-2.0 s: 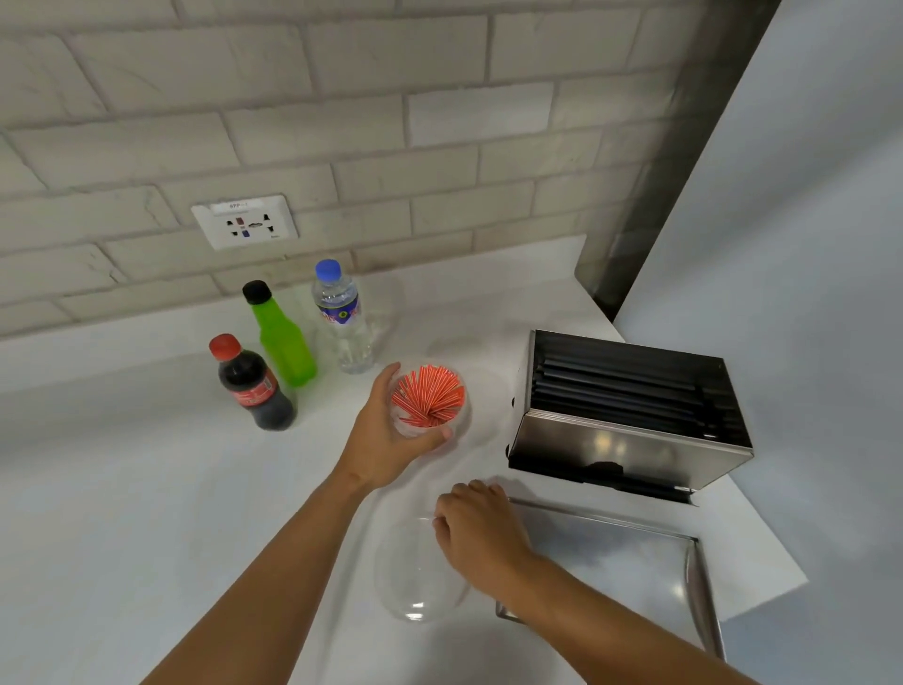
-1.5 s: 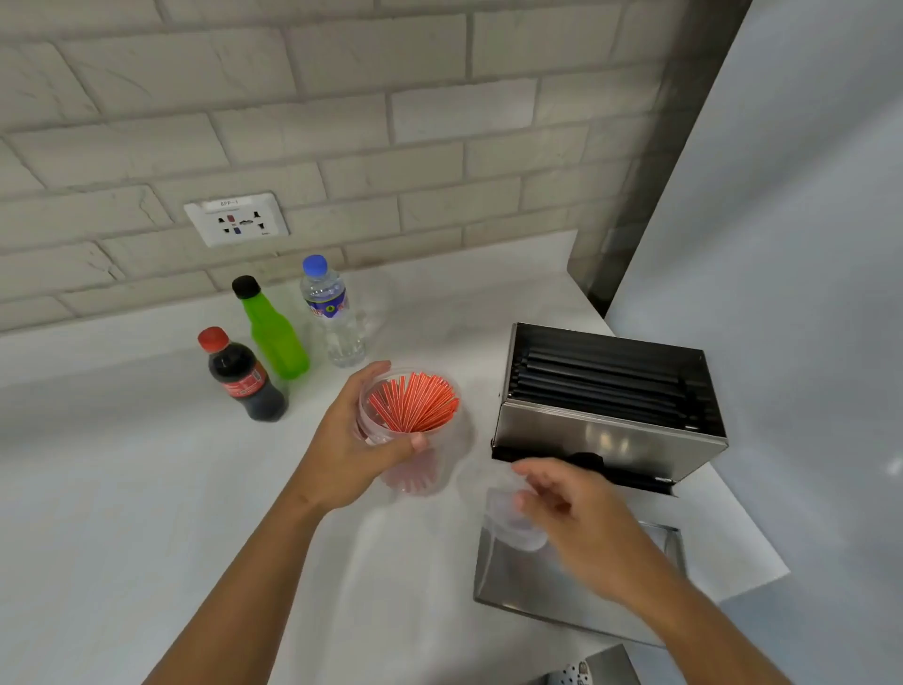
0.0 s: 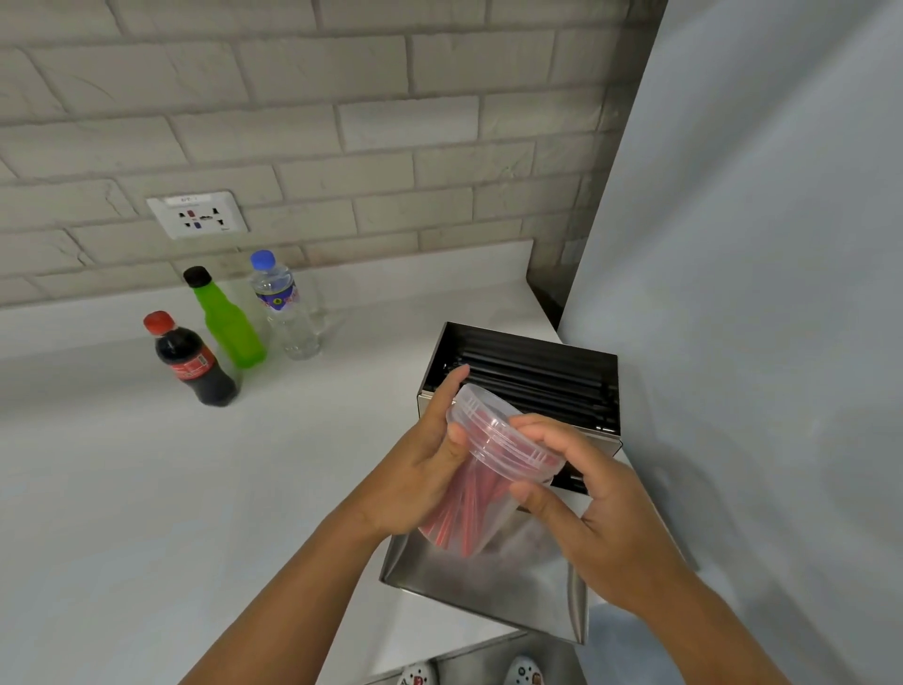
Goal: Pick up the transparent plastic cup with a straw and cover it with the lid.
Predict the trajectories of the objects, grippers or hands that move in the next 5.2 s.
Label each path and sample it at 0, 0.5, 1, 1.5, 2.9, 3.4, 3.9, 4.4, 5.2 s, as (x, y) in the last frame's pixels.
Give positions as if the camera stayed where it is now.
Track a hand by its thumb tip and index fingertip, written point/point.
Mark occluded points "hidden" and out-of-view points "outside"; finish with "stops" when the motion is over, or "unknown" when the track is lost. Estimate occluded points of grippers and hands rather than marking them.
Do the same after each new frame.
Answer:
clear plastic cup with red straws: (480, 486) (484, 469) (481, 471) (497, 500) (509, 489) (520, 483) (535, 431) (535, 449) (519, 428)
clear round plastic lid: (505, 432) (511, 410) (499, 410) (514, 427) (526, 422) (547, 437) (585, 405) (587, 424) (579, 406)
left hand: (465, 421)/(470, 359) (488, 403)/(489, 361) (474, 398)/(481, 369) (492, 422)/(499, 380) (504, 422)/(502, 363) (536, 436)/(524, 369) (482, 386)/(510, 392) (494, 400)/(528, 418) (471, 391)/(492, 388)
right hand: (518, 477)/(513, 424) (535, 452)/(528, 399) (529, 447)/(521, 403) (556, 450)/(538, 415) (553, 453)/(540, 418) (519, 501)/(524, 405) (555, 450)/(569, 367) (546, 440)/(571, 357) (547, 400)/(555, 337)

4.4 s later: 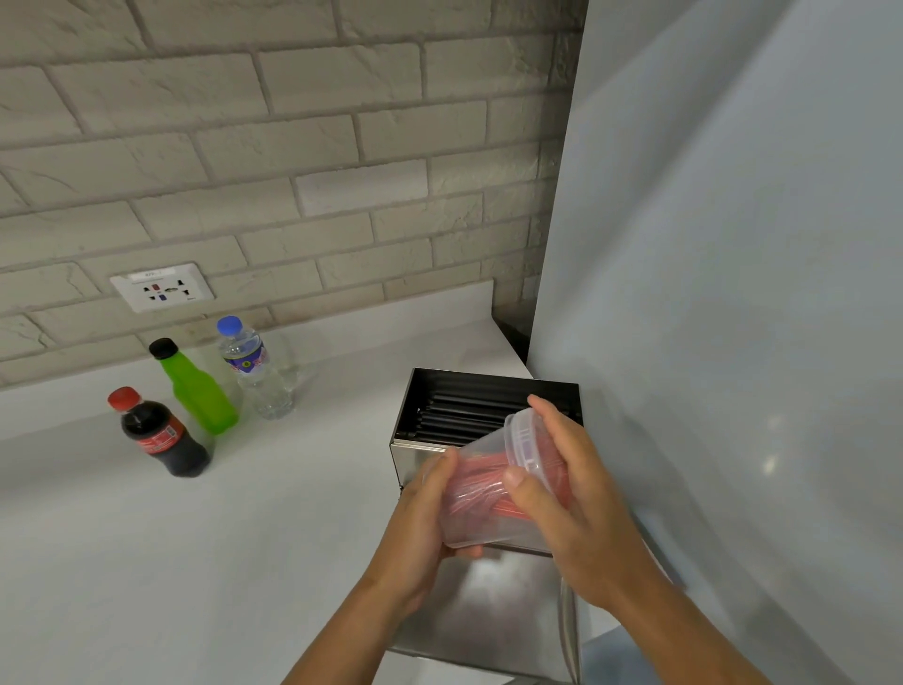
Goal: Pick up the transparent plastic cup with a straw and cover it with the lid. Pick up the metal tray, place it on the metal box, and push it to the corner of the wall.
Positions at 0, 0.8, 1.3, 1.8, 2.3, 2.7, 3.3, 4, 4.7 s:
clear plastic cup with red straws: (497, 489) (479, 470) (472, 487) (463, 467) (462, 452) (447, 457) (381, 492) (288, 501) (277, 489)
clear round plastic lid: (538, 460) (527, 443) (514, 471) (513, 441) (505, 433) (490, 441) (391, 481) (285, 484) (272, 482)
left hand: (458, 444)/(496, 457) (434, 438)/(458, 431) (428, 435)/(480, 458) (420, 443)/(444, 433) (406, 422)/(442, 421) (395, 429)/(429, 427) (333, 448)/(357, 447) (254, 475)/(264, 464) (271, 463)/(276, 451)
right hand: (507, 479)/(524, 396) (502, 440)/(506, 379) (492, 491)/(480, 415) (495, 434)/(486, 381) (485, 443)/(486, 368) (478, 426)/(473, 370) (431, 438)/(410, 450) (321, 487)/(302, 473) (384, 494)/(381, 481)

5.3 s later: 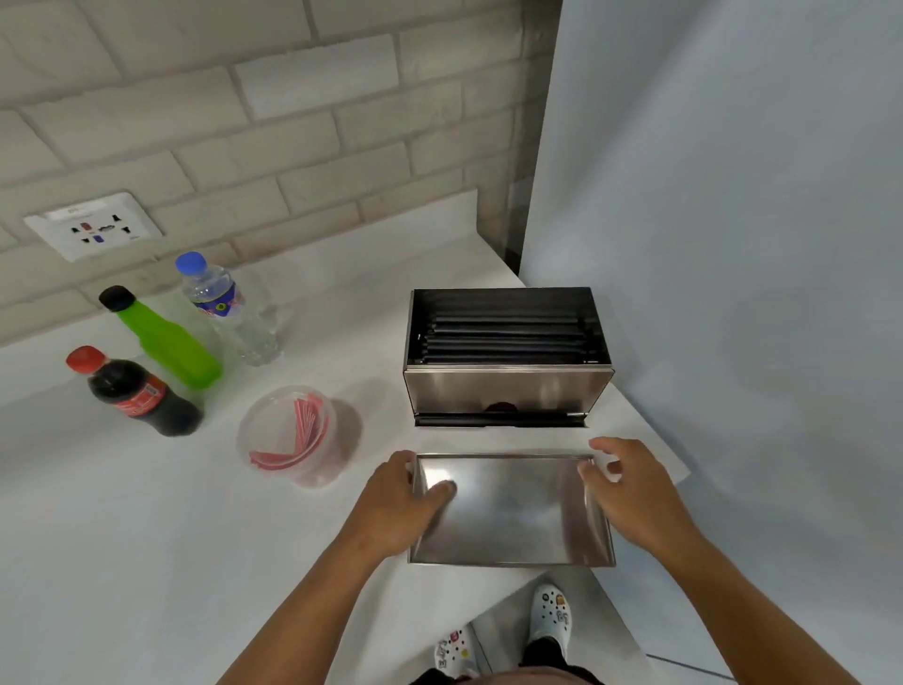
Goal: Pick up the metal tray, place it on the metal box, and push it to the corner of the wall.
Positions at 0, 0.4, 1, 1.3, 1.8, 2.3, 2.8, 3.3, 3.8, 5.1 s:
metal tray: (511, 510) (512, 502) (485, 443) (469, 365) (508, 305) (498, 310) (512, 321) (504, 319) (503, 322) (502, 330)
left hand: (453, 479)/(421, 455) (441, 455)/(429, 446) (405, 416)/(378, 356) (378, 353)/(355, 332) (424, 299)/(417, 334) (427, 299)/(412, 337) (446, 311)/(427, 322) (554, 374)/(554, 305) (550, 371)/(552, 308) (544, 378)/(549, 331)
right hand: (582, 462)/(587, 441) (595, 470)/(586, 457) (558, 479)/(543, 481) (599, 376)/(560, 435) (606, 293)/(599, 297) (585, 295)/(595, 323) (603, 310)/(602, 329) (577, 379)/(588, 305) (582, 376)/(583, 310) (589, 371)/(586, 323)

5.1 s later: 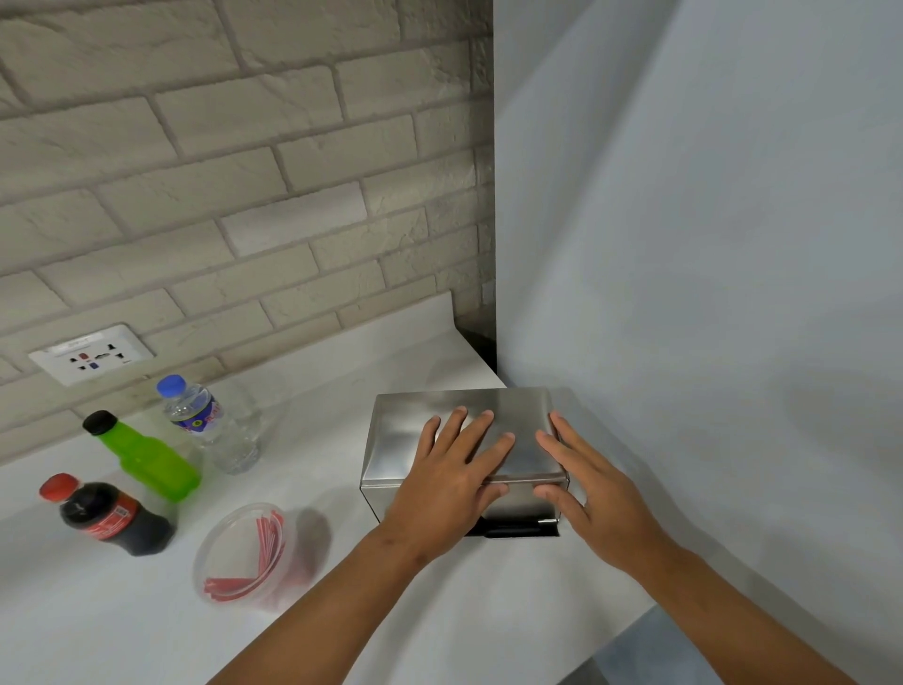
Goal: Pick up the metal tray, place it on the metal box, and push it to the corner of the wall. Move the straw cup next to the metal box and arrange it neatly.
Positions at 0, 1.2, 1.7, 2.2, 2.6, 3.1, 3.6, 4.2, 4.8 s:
metal tray: (463, 436) (460, 435) (464, 436) (461, 453) (457, 457) (444, 436) (416, 379) (399, 333) (396, 322)
metal dispenser box with black straws: (464, 482) (464, 482) (466, 485) (463, 503) (462, 507) (452, 481) (427, 418) (410, 367) (409, 357)
left hand: (501, 488)/(504, 438) (404, 447)/(404, 417) (426, 436)/(417, 398) (428, 462)/(406, 423) (430, 498)/(381, 438) (434, 488)/(375, 423) (408, 417)/(360, 376) (390, 364)/(346, 332) (386, 354)/(345, 323)
right hand: (541, 483)/(538, 430) (459, 443)/(457, 411) (491, 426)/(502, 389) (489, 473)/(509, 395) (499, 496)/(506, 401) (482, 464)/(486, 386) (448, 403)/(455, 339) (422, 349)/(433, 298) (415, 339)/(428, 293)

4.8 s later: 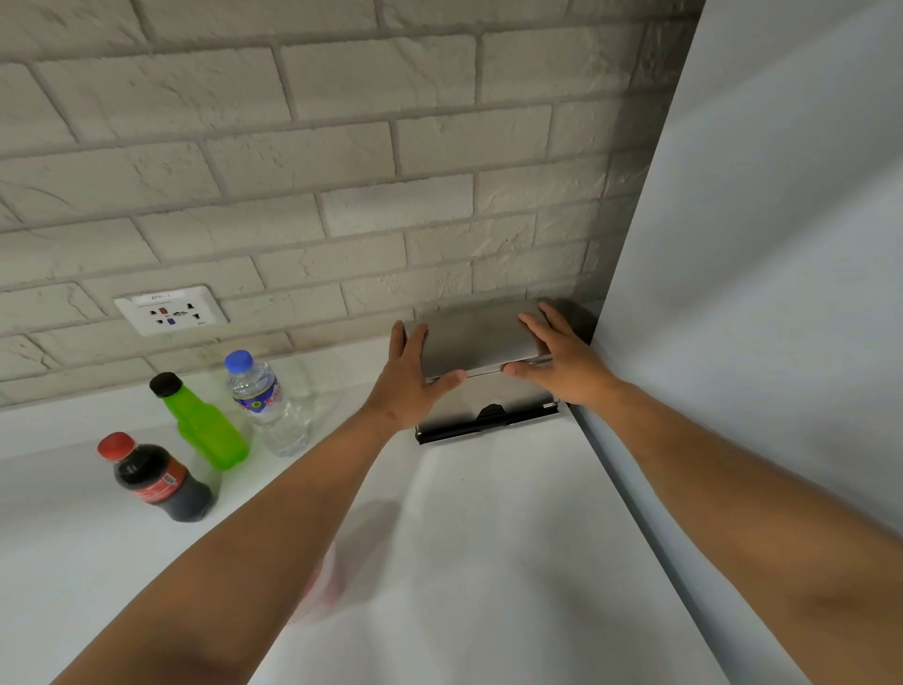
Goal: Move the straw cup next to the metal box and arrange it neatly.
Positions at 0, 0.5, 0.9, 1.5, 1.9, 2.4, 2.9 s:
clear plastic cup with red straws: (322, 585) (322, 585) (322, 585) (282, 570) (313, 531) (329, 465) (340, 416)
clear round plastic lid: (275, 566) (275, 566) (275, 566) (305, 549) (332, 512) (344, 445) (354, 397)
left hand: (463, 373)/(423, 327) (382, 439)/(379, 406) (268, 555)/(278, 502) (281, 596)/(288, 513) (313, 544)/(312, 484) (325, 467)/(314, 423) (332, 420)/(319, 384)
right hand: (501, 366)/(521, 312) (490, 453)/(495, 411) (368, 579)/(371, 529) (304, 607)/(336, 527) (327, 557)/(359, 487) (337, 476)/(354, 424) (348, 423)/(355, 392)

